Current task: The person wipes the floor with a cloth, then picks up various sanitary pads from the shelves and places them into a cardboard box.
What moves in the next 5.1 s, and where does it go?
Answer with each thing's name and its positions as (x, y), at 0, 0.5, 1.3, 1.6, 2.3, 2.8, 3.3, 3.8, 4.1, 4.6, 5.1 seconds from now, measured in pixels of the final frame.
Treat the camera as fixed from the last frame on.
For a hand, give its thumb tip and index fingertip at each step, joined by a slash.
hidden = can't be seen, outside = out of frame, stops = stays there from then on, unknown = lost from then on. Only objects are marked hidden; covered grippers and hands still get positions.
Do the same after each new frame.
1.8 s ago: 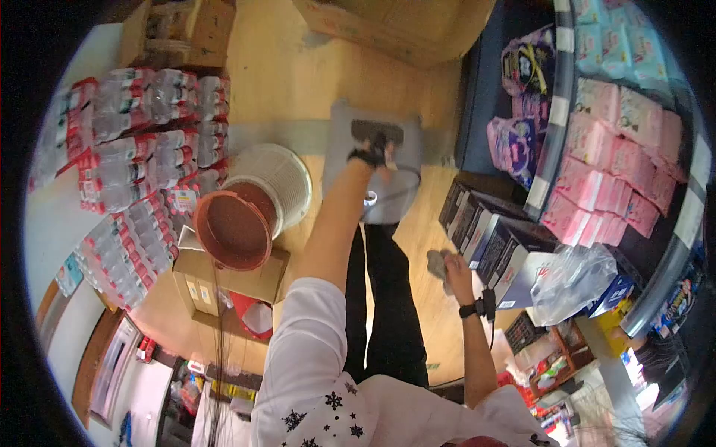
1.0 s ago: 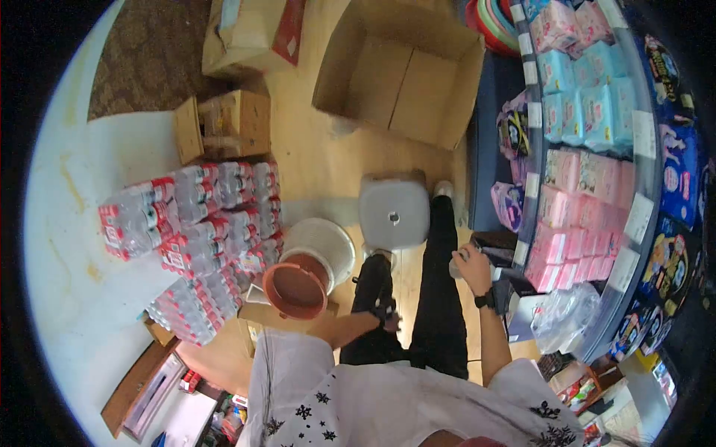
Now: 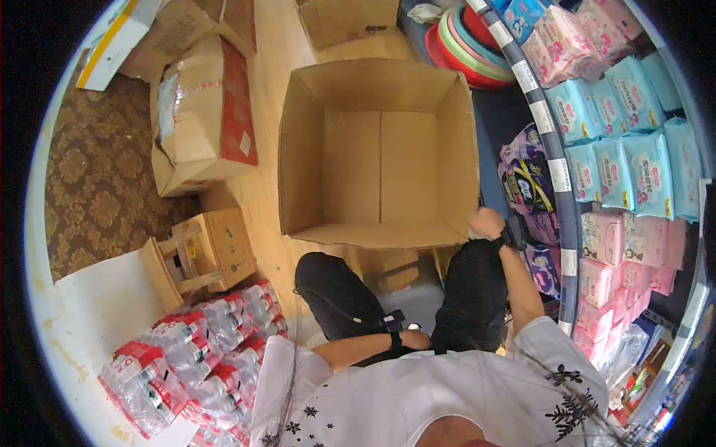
gray cleaning cloth: (488, 244) (480, 209) (457, 299) (432, 293) (407, 284) (409, 290) (407, 283) (404, 277) (397, 269) (398, 267) (397, 263)
left hand: (427, 347)/(422, 349) (407, 302)/(402, 301) (414, 300)/(412, 302) (425, 290)/(431, 290) (401, 262)/(408, 263) (412, 269)/(410, 275) (405, 266)/(403, 270) (401, 252)/(401, 259) (398, 245)/(402, 247) stops
right hand: (465, 216)/(477, 221) (458, 222)/(468, 225) (466, 282)/(465, 279) (462, 284)/(450, 284) (417, 271)/(411, 274) (415, 278)/(413, 275) (407, 270)/(407, 270) (407, 264)/(408, 260) (398, 256)/(397, 256) (395, 248)/(398, 252) (394, 246)/(396, 250)

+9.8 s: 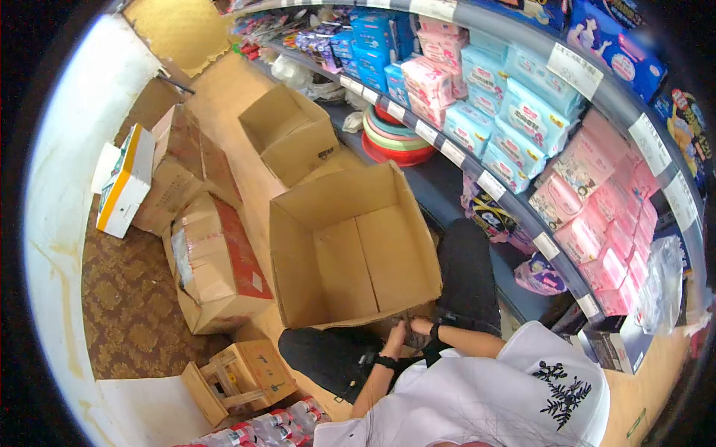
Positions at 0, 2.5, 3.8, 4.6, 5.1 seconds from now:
gray cleaning cloth: (414, 336) hidden (386, 324) (417, 321) (421, 324)
left hand: (402, 320)/(412, 322) outside (377, 333)/(375, 327) (412, 330)/(406, 330) (415, 332)/(409, 333)
right hand: (406, 322)/(408, 329) (407, 331)/(409, 331) (421, 316)/(416, 300) (478, 237)/(488, 218) (544, 161)/(580, 146)

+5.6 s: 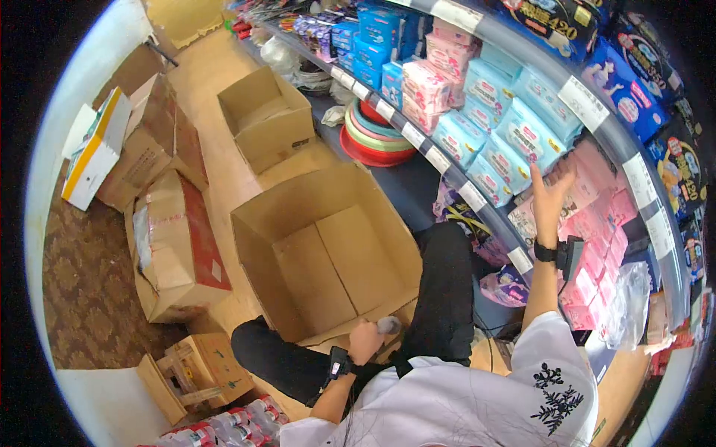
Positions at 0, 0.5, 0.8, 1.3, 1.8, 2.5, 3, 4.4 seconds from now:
gray cleaning cloth: (387, 326) (385, 326) (385, 329) (358, 320) (356, 320) (357, 321) (356, 321) (351, 321)
left hand: (380, 331)/(373, 331) (387, 334)/(374, 334) (381, 336)/(373, 335) (346, 313)/(350, 307) (341, 307)/(344, 304) (345, 306)/(346, 305) stops
right hand: (533, 166)/(569, 155) (528, 162)/(560, 155) (521, 189)/(557, 183) (365, 302)/(364, 301) (363, 309)/(366, 308) (361, 309)/(367, 310) (360, 311)/(366, 311) (539, 168)/(573, 165)

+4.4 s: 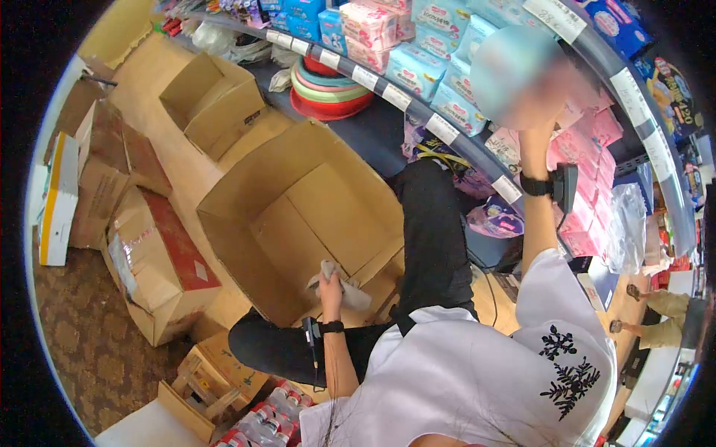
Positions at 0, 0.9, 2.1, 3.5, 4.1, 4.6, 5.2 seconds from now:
gray cleaning cloth: (341, 286) (297, 277) hidden hidden hidden hidden hidden
large open cardboard box: (302, 221) (302, 221) (303, 228) (304, 205) (313, 208) stops
left hand: (334, 271)/(329, 267) (277, 287)/(275, 274) (249, 299)/(252, 297) (239, 264)/(245, 261) (266, 275)/(271, 272) (279, 285)/(275, 286) (279, 286)/(276, 284)
right hand: (514, 87)/(551, 82) (502, 57)/(530, 52) (501, 56)/(531, 52) (501, 54)/(527, 50) (501, 55)/(525, 51) (487, 67)/(526, 63) (476, 83)/(518, 68)

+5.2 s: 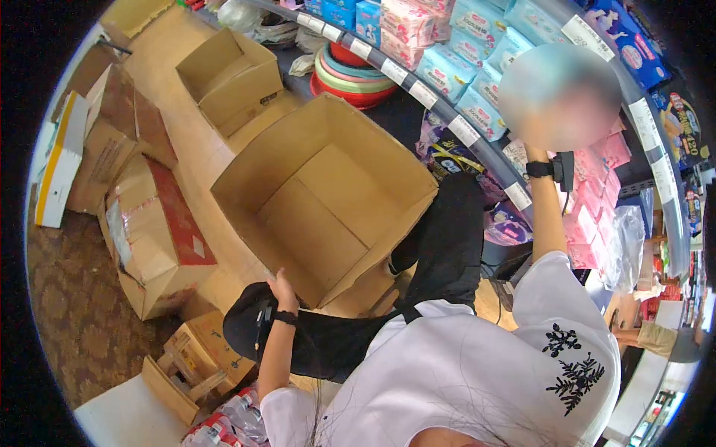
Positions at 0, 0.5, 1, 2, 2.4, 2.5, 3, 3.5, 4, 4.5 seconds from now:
light blue sanitary pad pack: hidden hidden (355, 208) (292, 193) stops
light blue sanitary pad pack: hidden hidden (520, 161) (355, 241) stops
light blue sanitary pad pack: (483, 105) (483, 105) (484, 104) (485, 103) (456, 108) (403, 144) (308, 196) stops
light blue sanitary pad pack: (445, 72) (445, 72) (445, 72) (445, 72) (445, 72) (445, 72) (446, 67) (448, 65) (327, 228) (327, 228)
right hand: (506, 92)/(545, 83) (506, 97)/(544, 87) (385, 221)/(393, 187) (488, 122)/(510, 96) (462, 130)/(477, 98) (435, 137)/(457, 102) (443, 81)/(474, 64) (445, 85)/(463, 63) (469, 88)/(485, 58) (497, 49)/(525, 32)

